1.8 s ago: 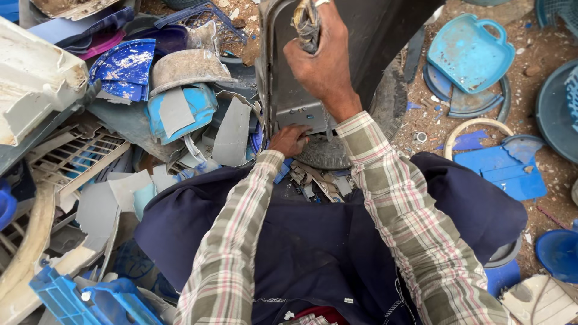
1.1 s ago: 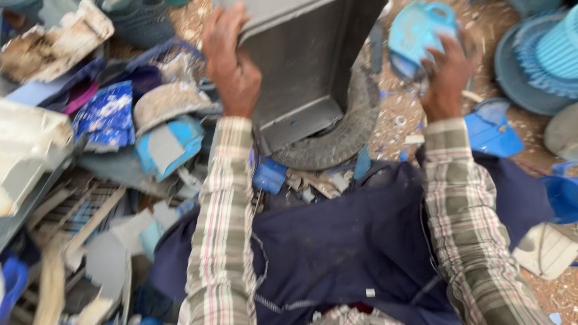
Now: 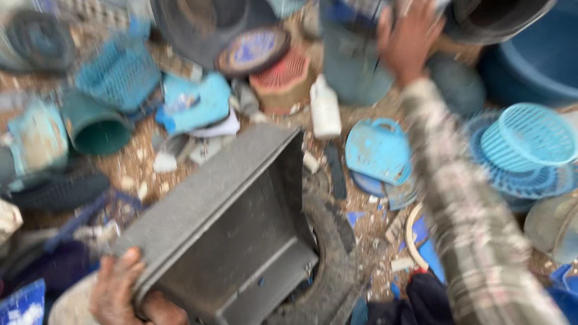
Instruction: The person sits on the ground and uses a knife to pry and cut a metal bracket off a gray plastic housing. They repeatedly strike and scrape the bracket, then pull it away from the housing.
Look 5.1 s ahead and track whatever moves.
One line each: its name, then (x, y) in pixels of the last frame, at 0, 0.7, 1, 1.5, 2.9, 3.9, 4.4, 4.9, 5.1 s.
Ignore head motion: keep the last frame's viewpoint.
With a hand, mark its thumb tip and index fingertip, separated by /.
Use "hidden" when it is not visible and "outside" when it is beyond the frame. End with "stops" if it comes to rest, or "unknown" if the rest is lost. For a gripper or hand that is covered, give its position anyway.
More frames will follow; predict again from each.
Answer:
gray plastic housing: (230, 230) (241, 252) (243, 248) (244, 243) (228, 238) (210, 246) (195, 256) (215, 243) (237, 242)
large knife with wrapped handle: hidden outside outside outside outside outside (368, 290) outside outside
stack of teal and blue buckets: hidden (386, 143) (382, 151) (380, 151) outside hidden hidden hidden hidden
left hand: (146, 289)/(137, 270) (174, 302)/(172, 272) (158, 294)/(157, 264) (167, 290)/(164, 260) (158, 302)/(153, 278) (115, 258)/(90, 240) (88, 304)/(63, 292) (125, 276)/(109, 256) (149, 269)/(141, 245)

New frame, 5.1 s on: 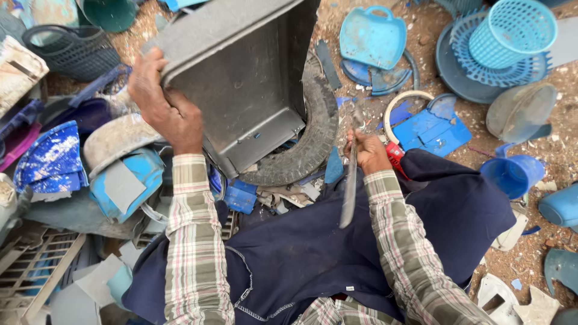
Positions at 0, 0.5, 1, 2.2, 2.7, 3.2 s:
gray plastic housing: (239, 81) (226, 71) (228, 72) hidden hidden hidden
large knife with wrapped handle: (352, 167) (456, 80) (385, 120) (253, 150) (261, 149) (266, 146)
left hand: (167, 92)/(161, 61) (153, 91)/(141, 61) (153, 95)/(141, 59) unknown
right hand: (354, 126)/(350, 126) (453, 36)/(444, 35) (373, 75)/(376, 64) (350, 98)/(342, 91) (369, 102)/(357, 98) (381, 98)/(364, 97)

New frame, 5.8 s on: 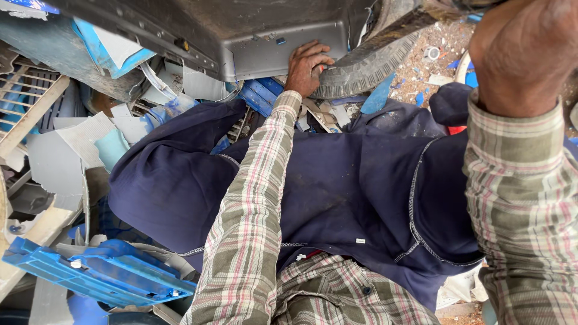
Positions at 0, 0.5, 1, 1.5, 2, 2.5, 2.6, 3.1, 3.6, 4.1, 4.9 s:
gray plastic housing: (253, 25) (252, 18) (255, 14) outside outside outside outside outside outside outside outside
large knife with wrapped handle: (411, 23) (413, 21) (415, 19) outside outside outside outside outside outside outside outside
left hand: (323, 67)/(333, 60) (321, 66)/(331, 58) (322, 64)/(332, 55) (322, 54)/(336, 45) (326, 52)/(336, 45) (321, 56)/(326, 34) (322, 57)/(330, 35) (321, 57)/(331, 31) (321, 57)/(327, 22) (321, 57)/(331, 31) (326, 60)/(331, 36)

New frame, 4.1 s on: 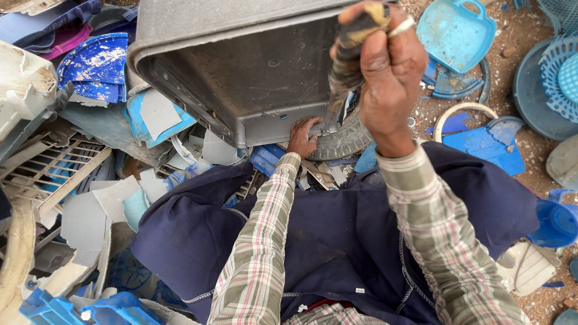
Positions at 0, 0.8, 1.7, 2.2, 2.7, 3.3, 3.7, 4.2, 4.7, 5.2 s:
large knife with wrapped handle: (346, 68) (365, 81) (385, 46) (380, 61) (373, 66) (372, 73) (370, 78) (370, 75) (430, 71) (437, 66)
left hand: (316, 135)/(323, 116) (321, 138)/(323, 120) (324, 134)/(326, 128) (325, 128)/(319, 131) (323, 130)/(323, 127) (324, 124)/(315, 123) (319, 117)/(317, 124) (325, 125)/(324, 124) (321, 137)/(333, 122) (327, 137)/(332, 125)
right hand: (379, 48)/(360, 24) (396, 64)/(402, 25) (366, 48)/(370, 32) (366, 68)/(359, 21) (359, 71)/(355, 20) (356, 78)/(356, 25) (356, 82)/(357, 26) (357, 76)/(359, 26) (408, 44)/(428, 31) (419, 47)/(490, 35)

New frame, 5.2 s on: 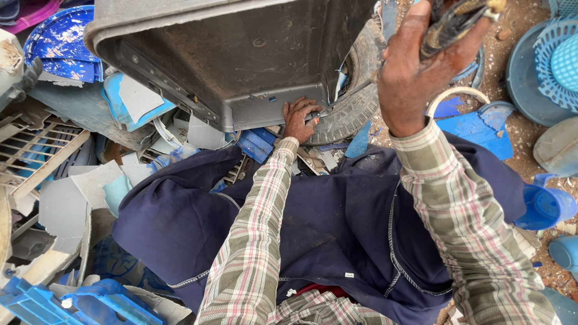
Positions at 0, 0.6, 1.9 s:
large knife with wrapped handle: (429, 45) (442, 44) (366, 58)
right hand: (412, 24)/(485, 11) (428, 21)/(496, 16) (420, 22)/outside

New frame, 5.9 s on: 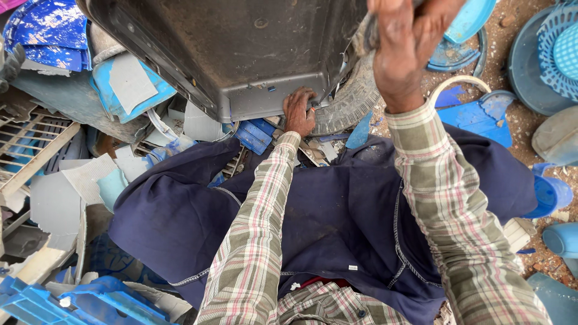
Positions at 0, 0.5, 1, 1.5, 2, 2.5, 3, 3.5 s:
gray plastic housing: (230, 45) (228, 42) (225, 44) (218, 40) (211, 31) (208, 27) (196, 38) (193, 41)
large knife with wrapped handle: (361, 43) (385, 47) (385, 36) (385, 27) (375, 22) (371, 23) (361, 29) (355, 34)
left hand: (312, 110)/(314, 91) (315, 112)/(318, 97) (316, 110)/(319, 105) (318, 106)/(319, 104) (316, 98)/(315, 97) (311, 102)/(311, 101) stops
right hand: (399, 24)/outside (427, 1)/outside unknown

